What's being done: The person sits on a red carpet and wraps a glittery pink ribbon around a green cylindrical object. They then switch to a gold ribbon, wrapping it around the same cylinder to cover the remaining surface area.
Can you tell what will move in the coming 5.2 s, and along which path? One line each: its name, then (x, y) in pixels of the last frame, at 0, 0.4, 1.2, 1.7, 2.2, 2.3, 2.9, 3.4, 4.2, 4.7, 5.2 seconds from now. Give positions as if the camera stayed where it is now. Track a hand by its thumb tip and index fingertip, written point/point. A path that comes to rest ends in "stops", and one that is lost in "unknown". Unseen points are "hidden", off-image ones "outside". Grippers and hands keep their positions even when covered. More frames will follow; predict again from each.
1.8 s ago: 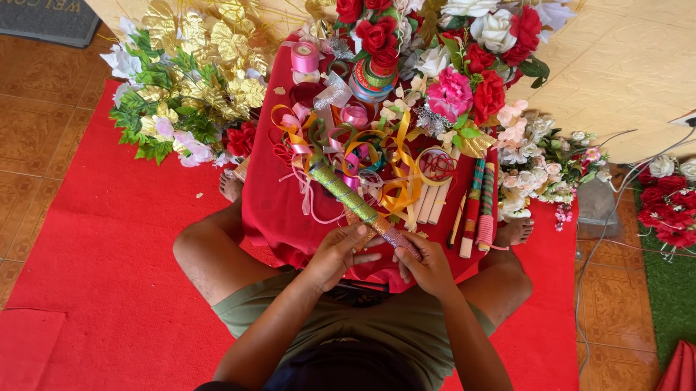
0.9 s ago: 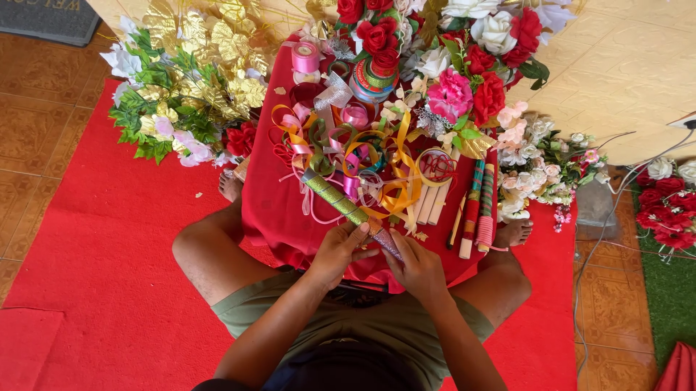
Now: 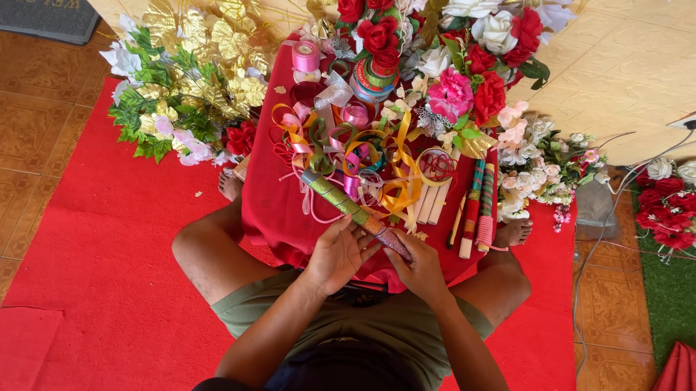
green and pink glitter-wrapped cylinder: (357, 215) (350, 213) (356, 212) (359, 211) (356, 211) (356, 212) (374, 208) (361, 208) (352, 213) (346, 207) (333, 214)
left hand: (347, 215)/(369, 211) (364, 217)/(374, 211) (366, 223)/(376, 207) (362, 219)/(369, 214) (371, 224)/(368, 212) (370, 223)/(367, 212) (354, 218)/(366, 214) (357, 225)/(363, 217) (364, 227)/(359, 219) (360, 226)/(353, 213) (326, 203)/(338, 185)
right hand: (386, 250)/(389, 231) (384, 250)/(389, 231) (393, 255)/(385, 241) (387, 250)/(393, 234) (385, 251)/(391, 237) (383, 253)/(389, 238) (407, 244)/(384, 252) (389, 251)/(383, 245) (377, 254)/(382, 240) (379, 253)/(370, 246) (365, 247)/(351, 254)

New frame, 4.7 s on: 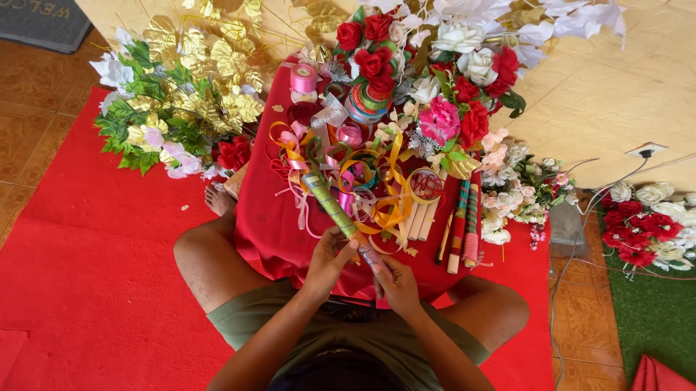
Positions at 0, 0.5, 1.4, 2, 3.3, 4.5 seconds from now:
green and pink glitter-wrapped cylinder: (344, 223) (332, 229) (300, 194) (336, 144) (369, 166) (325, 118)
thin pale pink ribbon strip: hidden hidden hidden hidden (408, 164) (441, 131)
left hand: (358, 241)/(350, 228) (327, 219)/(337, 201) (301, 177)/(310, 178) (345, 124)/(352, 134) (384, 170)/(386, 169) (338, 133)/(346, 119)
right hand: (376, 268)/(366, 261) (361, 262)/(347, 268) (391, 219)/(382, 221) (410, 169)/(403, 168) (430, 164)/(431, 165) (554, 153)/(551, 149)

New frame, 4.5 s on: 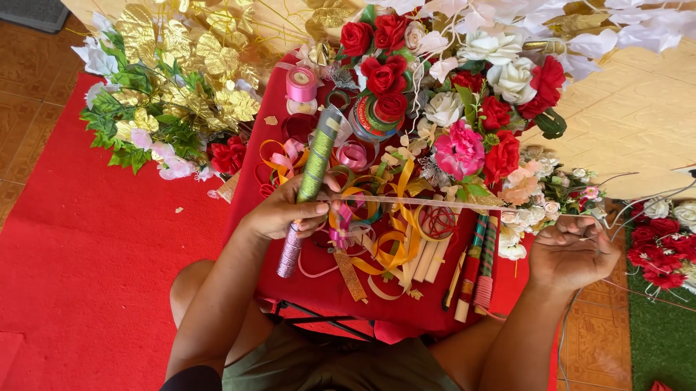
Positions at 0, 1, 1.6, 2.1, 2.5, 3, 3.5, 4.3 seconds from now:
green and pink glitter-wrapped cylinder: (309, 191) (299, 186) (302, 184) (298, 185) (327, 220) (321, 191) (307, 216) (347, 237)
thin pale pink ribbon strip: (457, 205) (460, 194) (470, 194) (464, 197) (459, 232) (440, 244) (447, 240) (364, 256)
left hand: (325, 212)/(336, 191) (316, 200)/(327, 180) (322, 199)/(334, 183) (323, 205)/(338, 179) (335, 249)/(361, 233) (337, 205)/(353, 180) (320, 244)/(349, 221) (362, 261)/(384, 240)
right hand: (599, 235)/(597, 230) (616, 242)/(621, 228) (637, 254)/(643, 231) (618, 242)/(621, 222) (564, 239)/(565, 241) (534, 255)/(531, 249) (550, 251)/(545, 248) (370, 266)/(373, 267)

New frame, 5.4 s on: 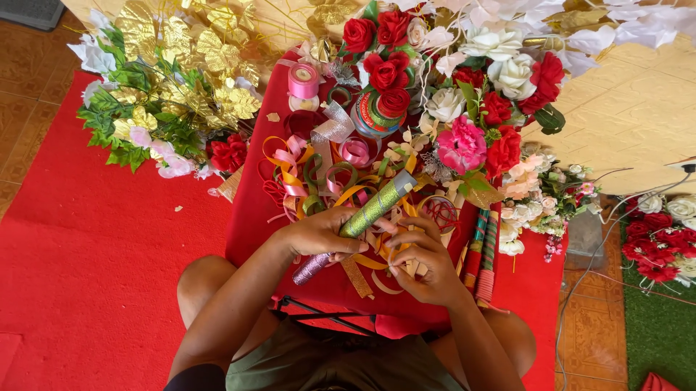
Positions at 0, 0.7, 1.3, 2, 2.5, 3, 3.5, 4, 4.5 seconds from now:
green and pink glitter-wrapped cylinder: (353, 228) (355, 227) (341, 209) (349, 217) (349, 217) (350, 217) (350, 216) (358, 227) (363, 232)
thin pale pink ribbon strip: (385, 256) (371, 256) (390, 214) (395, 212) (396, 212) (402, 219) (399, 235) (421, 227) (391, 235)
left hand: (365, 250)/(378, 239) (367, 246)/(394, 226) (358, 221)/(366, 198) (370, 226)/(368, 211) (368, 227)/(370, 212) (368, 226)/(373, 211) (371, 228)/(372, 211) (372, 236)/(376, 219) (379, 241)/(382, 226)
right hand: (387, 264)/(392, 266) (374, 266)/(376, 264) (411, 230)/(416, 233) (420, 232)/(429, 233) (426, 225)/(435, 227) (441, 224)/(442, 224) (427, 247)/(426, 244) (470, 223)/(459, 226) (396, 234)/(396, 242)

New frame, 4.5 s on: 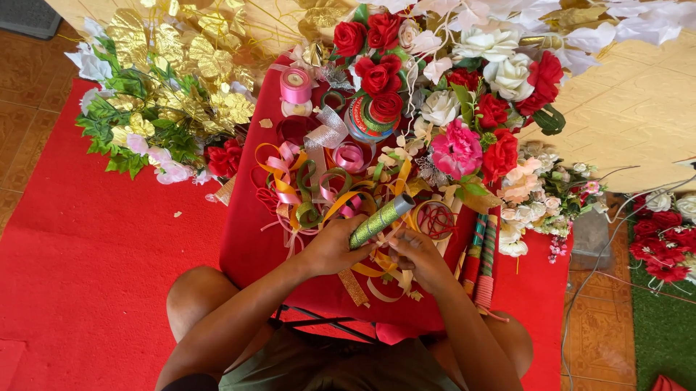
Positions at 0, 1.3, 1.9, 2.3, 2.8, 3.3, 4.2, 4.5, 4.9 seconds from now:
thin pale pink ribbon strip: (386, 241) (401, 230) (390, 238) (384, 242) (385, 242) (387, 241) (388, 243) (389, 237) (388, 235)
right hand: (392, 240)/(391, 248) (395, 236)/(394, 235) (388, 246)/(388, 245) (383, 249)/(383, 251) (387, 248)/(389, 251) (393, 241)/(385, 240) (385, 253)/(393, 248) (390, 245)/(398, 243) (389, 243)/(396, 239)

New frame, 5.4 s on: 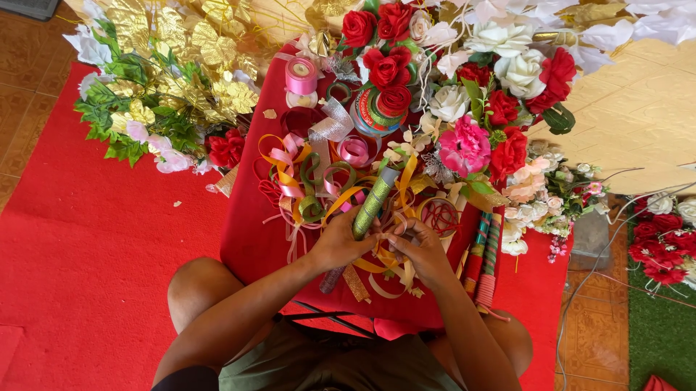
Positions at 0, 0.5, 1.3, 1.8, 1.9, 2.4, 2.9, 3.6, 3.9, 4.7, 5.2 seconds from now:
green and pink glitter-wrapped cylinder: (359, 231) (359, 232) (359, 233) (350, 223) (352, 226) (353, 227) (344, 214) (353, 229) (355, 232) (371, 254) (372, 257)
thin pale pink ribbon strip: (391, 231) (391, 232) (391, 232) (389, 225) (388, 229) (384, 233) (384, 218) (390, 232) (384, 237) hidden hidden
left hand: (377, 239)/(379, 226) (377, 243)/(378, 230) (377, 245)/(379, 230) (373, 229)/(372, 217) (373, 233)/(373, 220) (375, 236)/(377, 223) (367, 222)/(367, 209) (374, 237)/(374, 225) (377, 240)/(377, 228) (391, 244)/(394, 237) (391, 255)/(392, 246)
right hand: (391, 239)/(397, 236) (390, 239)/(398, 233) (392, 240)/(398, 228) (402, 228)/(410, 222) (395, 231)/(395, 225) (391, 233)/(388, 229) (429, 219)/(426, 207) (396, 233)/(396, 223) (392, 239)/(387, 236) (427, 227)/(425, 223) (422, 223)/(424, 218)

